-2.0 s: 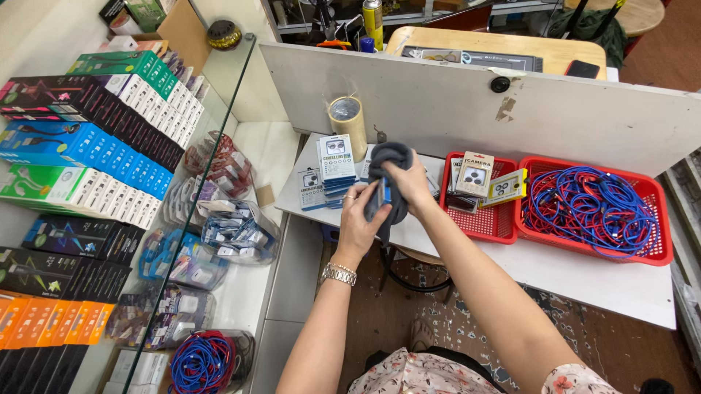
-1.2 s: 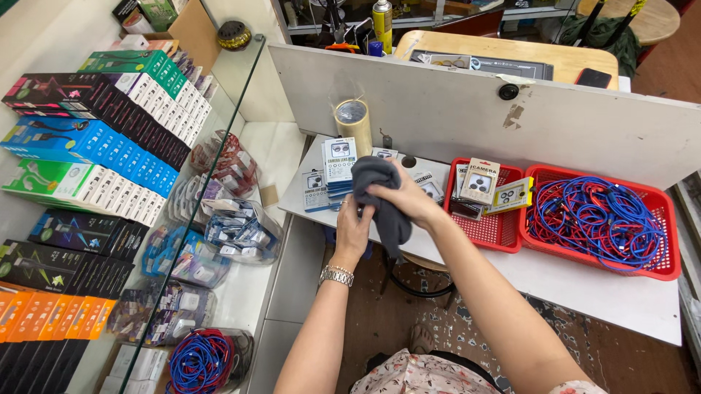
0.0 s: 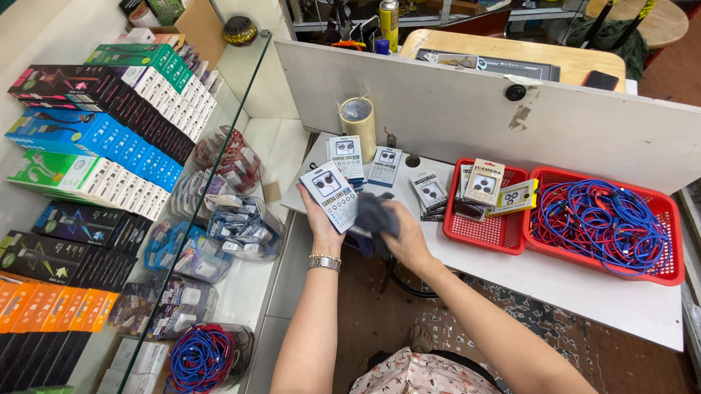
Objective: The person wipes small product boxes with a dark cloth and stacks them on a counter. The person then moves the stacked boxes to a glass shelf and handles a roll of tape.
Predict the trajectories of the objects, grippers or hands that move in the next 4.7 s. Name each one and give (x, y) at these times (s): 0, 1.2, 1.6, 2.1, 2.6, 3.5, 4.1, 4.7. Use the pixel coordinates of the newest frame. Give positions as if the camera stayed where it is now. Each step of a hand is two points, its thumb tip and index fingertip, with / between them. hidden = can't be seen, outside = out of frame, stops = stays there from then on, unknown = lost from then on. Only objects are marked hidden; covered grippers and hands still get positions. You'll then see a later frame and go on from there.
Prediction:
dark gray cloth: (376, 219) (352, 190) (355, 197) (377, 206) (400, 211) (408, 235) stops
white and blue camera lens box: (332, 197) (356, 222) (362, 226) (334, 198) (337, 206) (345, 166) (344, 157) (348, 158)
left hand: (296, 185)/(330, 170) (325, 182)/(360, 173) (329, 187)/(360, 181) (290, 191)/(323, 176) (294, 190)/(331, 182) (334, 166)/(319, 159) (365, 141)/(361, 132) (407, 158)/(390, 156)
right hand: (380, 230)/(381, 205) (353, 205)/(359, 180) (356, 212)/(355, 186) (378, 224)/(380, 193) (397, 213)/(405, 195) (361, 166)/(369, 157) (375, 161)/(377, 158) (415, 161)/(412, 164)

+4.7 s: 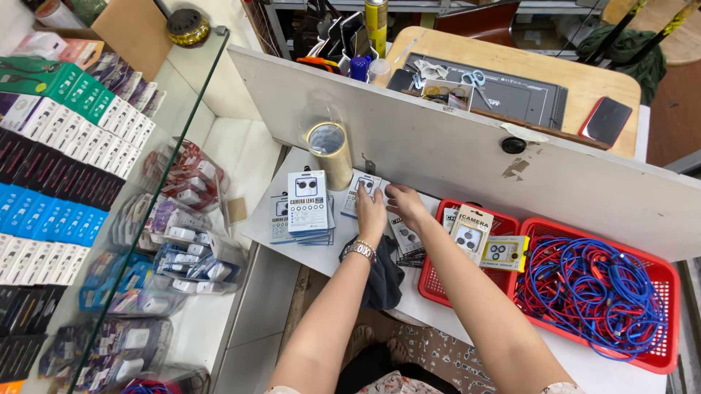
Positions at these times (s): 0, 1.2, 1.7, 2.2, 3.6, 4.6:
dark gray cloth: (383, 276) (383, 276) (358, 277) (344, 226) (395, 203) (391, 203)
white and blue camera lens box: (360, 194) (377, 188) (345, 216) (342, 199) (370, 225) (365, 203)
left hand: (378, 189)/(360, 181) (365, 194)/(356, 185) (335, 218)/(337, 211) (331, 209)/(341, 197) (363, 237)/(365, 220) (380, 207)/(357, 184)
right hand: (388, 188)/(386, 188) (392, 192)/(393, 182) (366, 286)/(355, 256) (343, 242)/(353, 206) (401, 179)/(393, 172) (397, 195)/(385, 189)

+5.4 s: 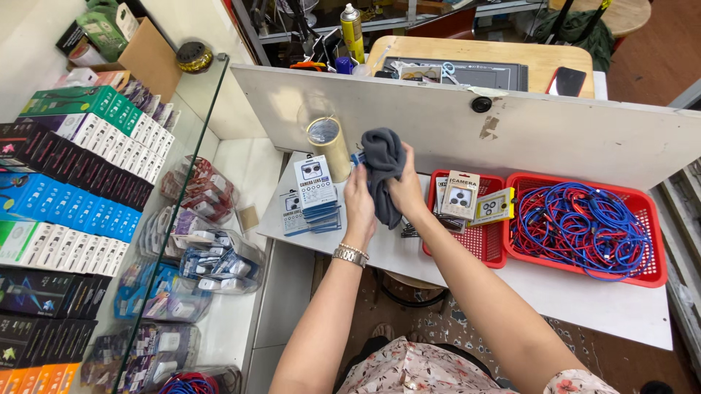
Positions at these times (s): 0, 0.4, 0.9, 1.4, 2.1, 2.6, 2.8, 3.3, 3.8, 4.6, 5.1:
dark gray cloth: (383, 170) (375, 177) (386, 184) (389, 188) (390, 190) (392, 203) (369, 189) (354, 194) (353, 217) (377, 237) (377, 237)
white and blue camera lens box: (360, 167) (363, 169) (367, 170) (356, 164) (350, 164) (353, 190) (348, 185) (344, 204) (332, 194) (309, 188) (315, 179)
left hand: (359, 168)/(370, 161) (364, 168)/(368, 163) (351, 164)/(363, 157) (352, 163)/(353, 152) (358, 160)/(331, 164) (339, 165)/(362, 166) (338, 165)/(358, 162) (318, 181)/(341, 170) (299, 185)/(331, 171) (278, 180)/(292, 185) (357, 184)/(358, 179)
right hand: (385, 173)/(397, 145) (377, 179)/(390, 152) (386, 185)/(394, 155) (385, 188)/(394, 161) (385, 189)/(391, 165) (383, 194)/(386, 170) (373, 199)/(370, 170) (355, 207)/(355, 179) (351, 233)/(345, 205) (330, 194)/(328, 187) (371, 168)/(372, 168)

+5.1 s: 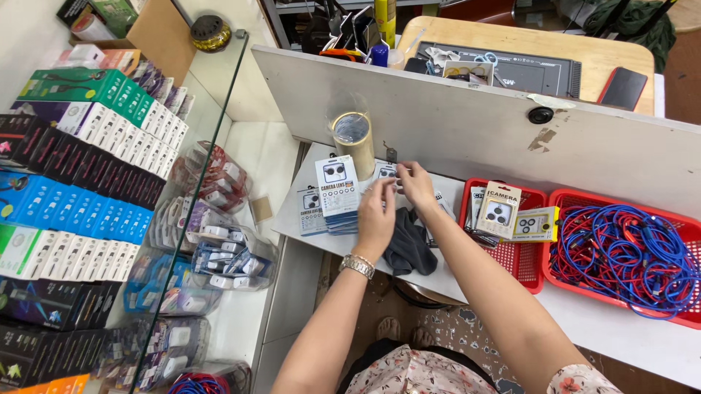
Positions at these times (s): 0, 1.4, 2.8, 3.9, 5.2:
dark gray cloth: (409, 244) (409, 243) (448, 183) (455, 202) (470, 238)
white and blue camera lens box: (387, 176) (407, 169) (413, 202) (406, 200) (404, 182)
left hand: (388, 190)/(389, 183) (402, 192)/(399, 185) (396, 178)/(422, 168) (388, 177)/(421, 168) (379, 163)/(416, 161)
right hand: (399, 167)/(399, 166) (401, 258)/(400, 227) (420, 167)/(441, 140) (423, 213)/(420, 192) (448, 225)/(451, 208)

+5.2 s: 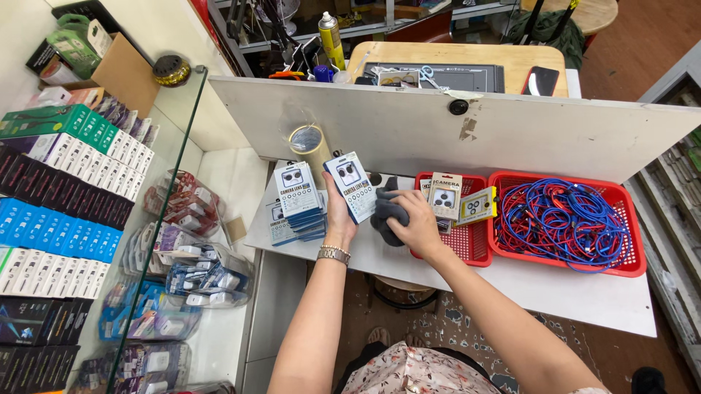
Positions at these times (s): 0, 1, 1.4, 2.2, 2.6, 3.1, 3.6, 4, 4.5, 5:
dark gray cloth: (389, 216) (396, 178) (409, 175) (403, 187) (412, 178) (405, 189) (408, 188) (404, 173) (412, 177) (393, 203)
white and blue camera lens box: (353, 186) (383, 204) (384, 197) (383, 197) (387, 188) (384, 189) (386, 188) (393, 192) (381, 191) (371, 176)
left hand: (325, 172)/(360, 167) (391, 201)/(388, 175) (399, 208)/(379, 168) (403, 215)/(382, 174) (405, 208)/(380, 169) (397, 208)/(376, 170) (401, 207)/(379, 169) (410, 210)/(386, 167) (389, 179)/(369, 166) (362, 160)/(364, 161)
right hand: (391, 217)/(391, 201) (398, 162)/(392, 154) (415, 153)/(402, 149) (398, 185)/(402, 161) (412, 163)/(407, 155) (398, 168)/(400, 158) (399, 164)/(400, 157) (400, 171)/(400, 152) (418, 155)/(411, 151) (382, 182)/(390, 172)

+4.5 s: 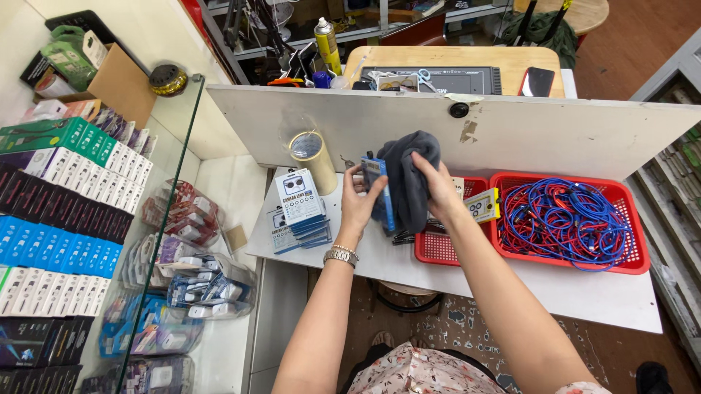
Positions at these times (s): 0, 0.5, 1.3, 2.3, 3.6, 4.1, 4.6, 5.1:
dark gray cloth: (410, 177) (391, 203) (420, 199) (379, 180) (371, 197) (396, 215) (378, 187) (373, 172)
white and blue camera lens box: (379, 192) (368, 177) (364, 168) (376, 206) (347, 181) (370, 185) (363, 187) (365, 199)
left hand: (386, 179)/(366, 166) (359, 160)/(361, 162) (333, 156)/(367, 152) (353, 167)/(385, 165) (326, 156)/(351, 158) (355, 177)/(362, 171) (356, 190)/(356, 177) (363, 194)/(362, 178)
right hand: (415, 154)/(409, 151) (380, 182)/(388, 172) (410, 192)/(417, 179) (374, 190)/(376, 160) (369, 215)/(369, 191) (384, 183)/(392, 168) (373, 196)/(379, 166) (368, 180)/(377, 150)

